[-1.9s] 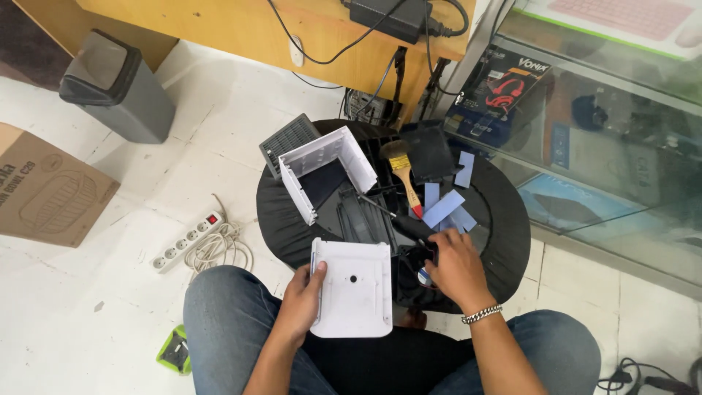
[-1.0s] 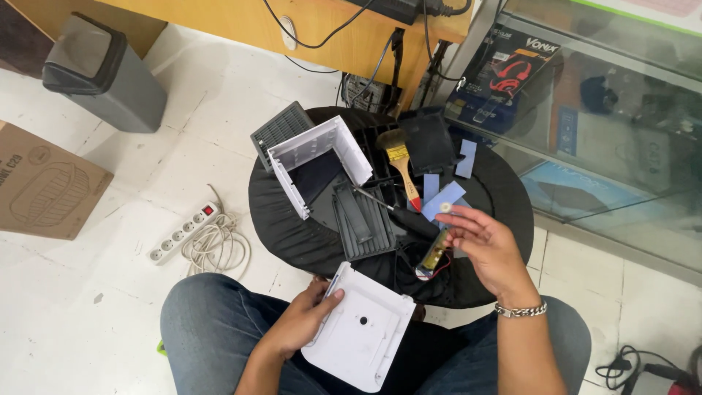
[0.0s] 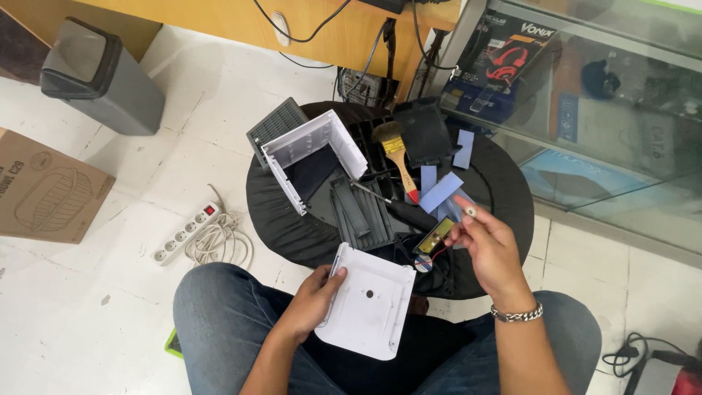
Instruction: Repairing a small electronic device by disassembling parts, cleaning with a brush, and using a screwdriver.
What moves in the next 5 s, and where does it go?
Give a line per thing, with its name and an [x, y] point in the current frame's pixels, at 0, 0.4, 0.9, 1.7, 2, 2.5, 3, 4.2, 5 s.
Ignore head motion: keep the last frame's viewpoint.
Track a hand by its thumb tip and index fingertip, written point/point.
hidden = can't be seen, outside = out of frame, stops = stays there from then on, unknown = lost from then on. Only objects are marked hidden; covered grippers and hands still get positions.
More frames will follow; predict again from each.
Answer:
white square plastic cover: [366, 302] [371, 300] [358, 259] [370, 221] [364, 222] stops
wooden-handled paintbrush: [397, 157] [397, 157] [397, 157] [397, 157] [397, 157] [391, 149] [576, 312] [640, 386] outside
small black plastic housing: [411, 215] [404, 199] [405, 170] [399, 221] [392, 232] [386, 238] [447, 270] [458, 307] [478, 313]
small white round disc: [471, 211] [404, 192] hidden hidden hidden hidden hidden hidden hidden
left hand: [342, 268]/[348, 279] [349, 267]/[354, 274] [320, 259]/[326, 251] [391, 248]/[363, 215] [399, 269]/[378, 223] [384, 270]/[364, 223] [464, 293]/[470, 249] [482, 334]/[492, 264] [488, 336]/[493, 282]
right hand: [465, 217]/[458, 197] [389, 192]/[399, 200] [413, 177]/[412, 184] [408, 227]/[410, 226] [404, 236]/[404, 236] [400, 178]/[408, 168] [595, 323]/[590, 300] [625, 393]/[637, 390] outside/[557, 373]

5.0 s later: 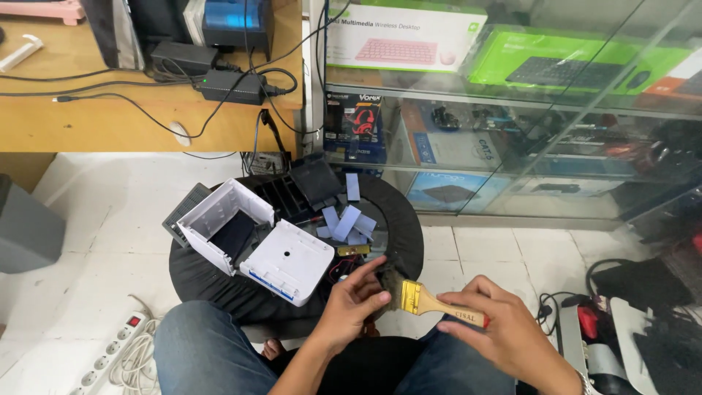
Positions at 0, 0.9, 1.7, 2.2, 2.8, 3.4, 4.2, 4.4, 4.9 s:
wooden-handled paintbrush: [428, 302] [423, 287] [419, 286] [395, 290] [405, 276] [430, 254] [393, 284] [384, 289] [405, 304]
small black plastic housing: [382, 284] [381, 265] [373, 264] [368, 272] [381, 271] [374, 268] [377, 277] [372, 274] [366, 262]
left hand: [389, 294]/[385, 257] [381, 286]/[372, 250] [375, 286]/[362, 249] [375, 292]/[366, 255] [380, 289]/[371, 264] [367, 280]/[359, 267] [373, 284]/[369, 270] [377, 288]/[368, 261] [365, 282]/[354, 252]
right hand: [442, 329]/[436, 298] [448, 304]/[441, 299] [441, 306]/[435, 304] [414, 304]/[411, 291] [416, 293]/[419, 283] [446, 280]/[448, 274] [414, 313]/[412, 301] [401, 310]/[402, 314] [423, 320]/[421, 312]

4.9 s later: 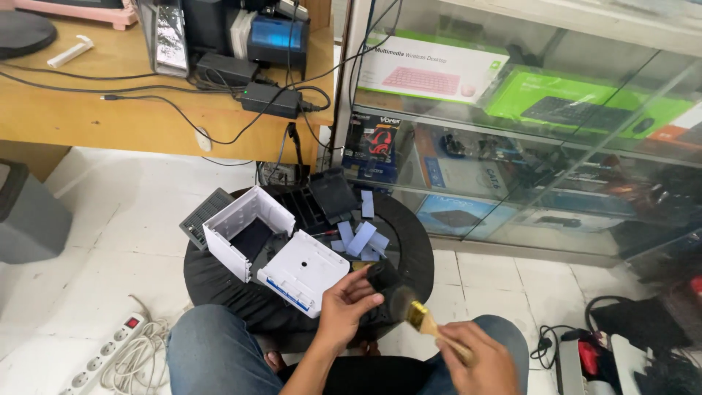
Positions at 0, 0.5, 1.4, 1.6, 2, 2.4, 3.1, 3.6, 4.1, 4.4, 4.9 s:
wooden-handled paintbrush: [426, 323] [453, 275] [445, 266] [423, 284] [399, 285] [407, 295] [423, 287] [427, 240] [400, 245] stops
small black plastic housing: [383, 279] [386, 278] [382, 282] [382, 285] [382, 284] [382, 286] [377, 286] [282, 251] [285, 271] [280, 281] [321, 292]
small white round disc: hidden hidden hidden hidden hidden hidden hidden hidden hidden [355, 305] [362, 271]
left hand: [382, 298]/[371, 268] [388, 300]/[375, 271] [375, 291]/[365, 276] [370, 282]/[365, 268] [381, 289]/[381, 277] [383, 291]/[377, 277] [382, 291]/[375, 275] [276, 270]/[261, 249] [280, 285]/[266, 268] [271, 294]/[263, 277] [303, 287]/[313, 286]
right hand: [439, 340]/[437, 332] [464, 294]/[468, 288] [453, 286]/[460, 280] [437, 306]/[439, 301] [417, 304]/[417, 297] [418, 311]/[417, 306] [437, 310]/[438, 295] [431, 260]/[432, 246] [369, 272]/[375, 274] [367, 309]/[354, 299] [365, 277]/[363, 270]

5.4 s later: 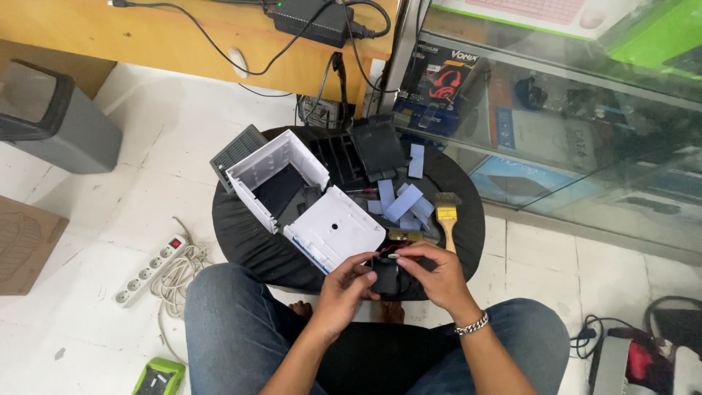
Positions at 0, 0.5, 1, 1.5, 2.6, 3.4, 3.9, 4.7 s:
small white round disc: [394, 256] [400, 265] [400, 266] [408, 251] [393, 261] [398, 264] [392, 257] [399, 251]
left hand: [374, 275]/[377, 257] [388, 292]/[392, 263] [391, 293]/[391, 259] [369, 264]/[378, 263] [376, 268]/[377, 258] [379, 267]/[383, 256] [373, 262]/[375, 252] [372, 257]/[378, 250]
right hand: [398, 262]/[397, 253] [406, 270]/[402, 264] [406, 270]/[400, 264] [412, 256]/[409, 250] [397, 273]/[394, 254] [403, 271]/[398, 263] [396, 285]/[395, 261] [405, 264]/[401, 251]

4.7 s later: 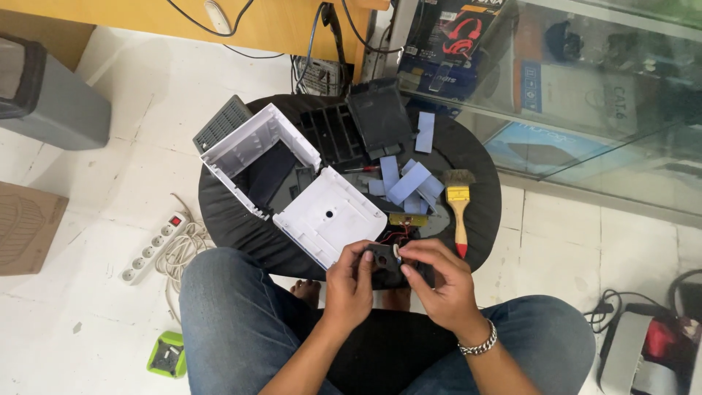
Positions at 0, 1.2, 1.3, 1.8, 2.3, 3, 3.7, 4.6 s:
small white round disc: [397, 252] [400, 259] [400, 262] [397, 264] [393, 264] [388, 275] [394, 268] [396, 264]
left hand: [367, 254]/[375, 245] [384, 260]/[391, 252] [385, 261]/[392, 252] [380, 260]/[387, 252] [370, 256]/[389, 251] [388, 271]/[392, 257] [384, 266]/[391, 241] [393, 266]/[395, 260]
right hand: [404, 267]/[399, 253] [408, 259]/[411, 238] [406, 262]/[408, 241] [405, 269]/[399, 257] [411, 264]/[401, 245] [407, 266]/[402, 263] [396, 287]/[399, 265] [402, 267]/[402, 264]

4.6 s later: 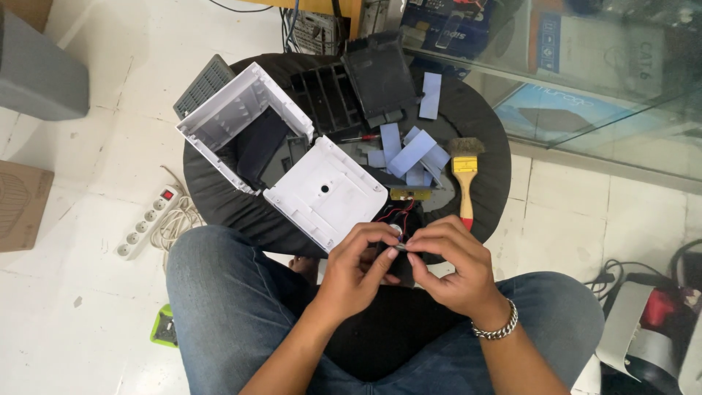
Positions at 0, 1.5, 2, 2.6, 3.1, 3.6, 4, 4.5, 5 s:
small black plastic housing: [395, 261] [397, 263] [396, 262] [395, 261] [396, 261] [369, 241] [353, 236] [345, 185] [343, 179]
small white round disc: [399, 247] [396, 243] [395, 242] [401, 243] [397, 246] [360, 231] [342, 229] hidden hidden
left hand: [395, 249]/[397, 243] [379, 242]/[393, 237] [379, 242]/[394, 238] [406, 265]/[396, 237] [405, 290]/[391, 244] [381, 262]/[354, 219] [372, 256]/[336, 222] [326, 188]/[322, 181] [291, 206]/[288, 195]
right hand: [406, 251]/[406, 248] [402, 243]/[406, 226] [398, 242]/[400, 224] [403, 242]/[407, 232] [404, 246]/[405, 232] [387, 259]/[383, 220] [359, 258]/[359, 215] [341, 200]/[352, 159] [343, 190]/[353, 152]

